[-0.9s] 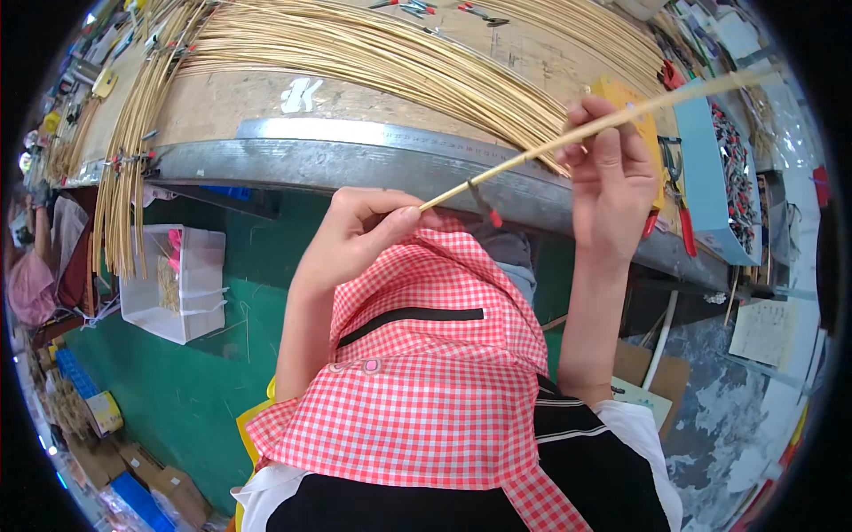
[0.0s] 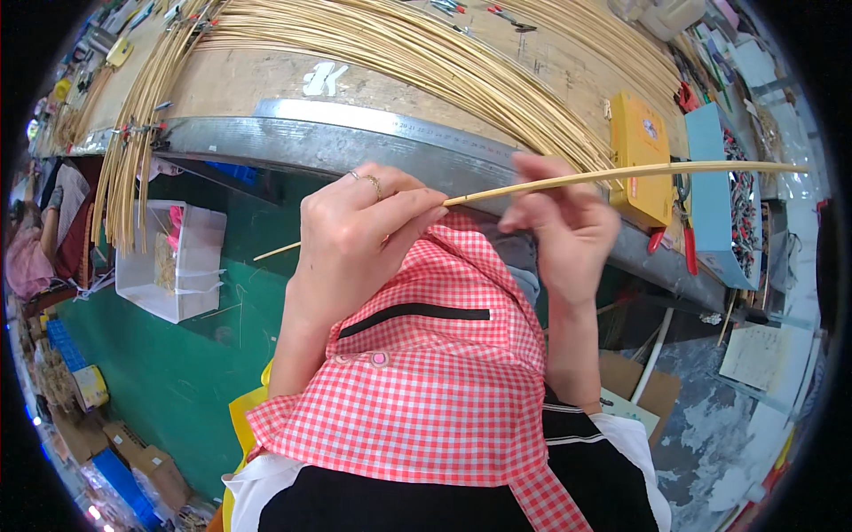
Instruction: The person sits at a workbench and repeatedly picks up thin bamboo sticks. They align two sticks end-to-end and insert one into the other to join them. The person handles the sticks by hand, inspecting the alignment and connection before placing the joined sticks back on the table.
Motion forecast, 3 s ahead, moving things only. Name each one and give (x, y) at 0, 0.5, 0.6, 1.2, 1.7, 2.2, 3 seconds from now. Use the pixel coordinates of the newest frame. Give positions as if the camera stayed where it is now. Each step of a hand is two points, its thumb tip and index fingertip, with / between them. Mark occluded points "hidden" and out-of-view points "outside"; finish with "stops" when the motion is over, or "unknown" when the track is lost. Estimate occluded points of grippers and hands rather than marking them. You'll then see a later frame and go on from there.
thin bamboo stick: (513, 189) (501, 203) (494, 206) (439, 90) (431, 88) (449, 106) (485, 150)
dark metal clip: (523, 27) (523, 27) (523, 27) hidden hidden (474, 162) (460, 191)
left hand: (427, 213)/(434, 196) (414, 220)/(424, 200) (428, 221)/(436, 201) (363, 158)/(376, 165) (362, 152)/(375, 157) (385, 159)/(396, 163) (422, 183)/(429, 178)
right hand: (524, 189)/(518, 166) (521, 201)/(516, 191) (505, 207)/(499, 196) (503, 37)/(494, 29) (513, 25)/(510, 28) (497, 167)/(485, 157) (476, 200)/(465, 184)

